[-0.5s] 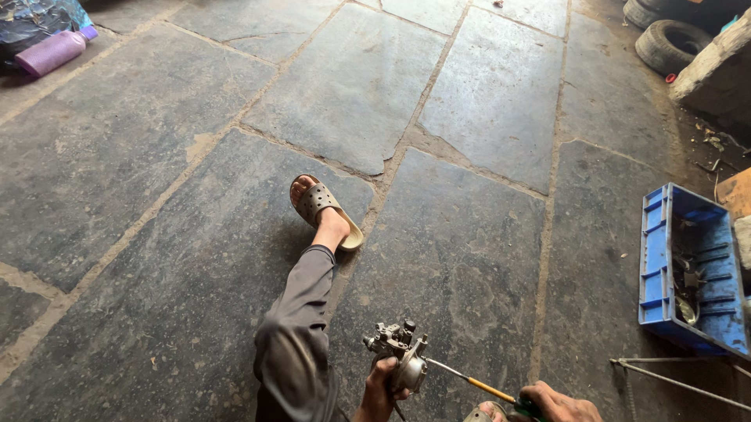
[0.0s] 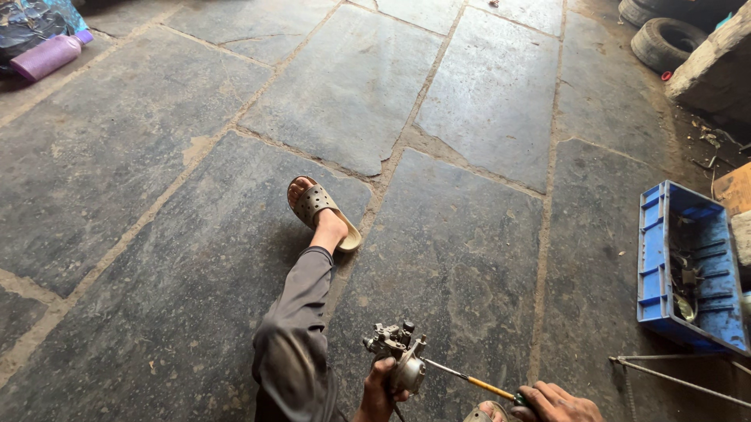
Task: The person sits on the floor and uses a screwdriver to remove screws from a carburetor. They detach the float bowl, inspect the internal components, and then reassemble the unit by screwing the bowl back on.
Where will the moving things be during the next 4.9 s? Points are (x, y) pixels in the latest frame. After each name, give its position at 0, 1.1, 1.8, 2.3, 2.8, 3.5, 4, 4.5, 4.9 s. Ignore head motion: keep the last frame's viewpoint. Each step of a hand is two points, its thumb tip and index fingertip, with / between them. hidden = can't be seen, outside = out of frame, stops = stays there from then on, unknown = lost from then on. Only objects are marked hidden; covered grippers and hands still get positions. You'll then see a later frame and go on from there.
metal carburetor: (398, 353) (401, 369) (391, 363) (373, 421) outside outside outside outside outside
yellow and green screwdriver: (485, 386) (491, 404) (480, 398) outside outside outside outside outside outside
left hand: (389, 358)/(406, 360) (402, 380)/(404, 375) (368, 369)/(380, 370) (363, 394)/(374, 398) outside outside outside outside outside/(400, 409)
right hand: (524, 408)/(521, 383) (531, 417)/(526, 398) outside/(516, 400) outside outside outside outside outside outside

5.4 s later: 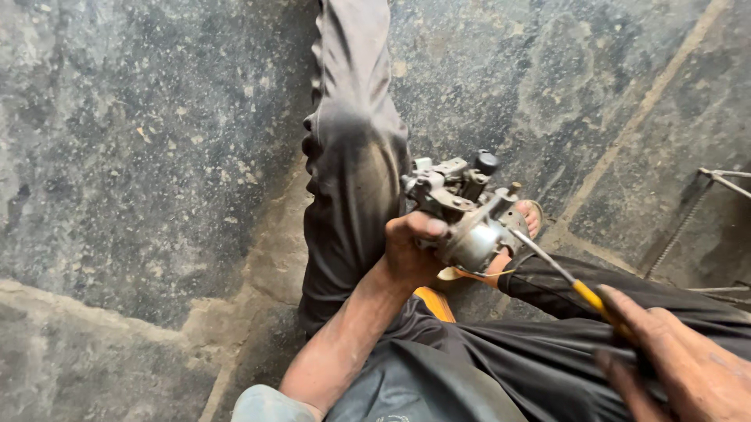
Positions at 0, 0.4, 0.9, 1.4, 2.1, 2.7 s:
metal carburetor: (466, 213) (452, 207) (468, 197) (469, 199) (470, 204) (471, 166)
yellow and green screwdriver: (587, 293) (598, 308) (544, 312) (557, 310) (559, 308) (547, 287)
left hand: (426, 229)/(462, 216) (421, 215)/(466, 205) (451, 210)/(468, 209) (454, 213)/(483, 197) (451, 215)/(467, 213) (446, 208)/(468, 197)
right hand: (607, 364)/(606, 294) (626, 354)/(621, 313) (597, 362)/(587, 338) (611, 364)/(598, 336) (624, 366)/(599, 335) (607, 343)/(583, 308)

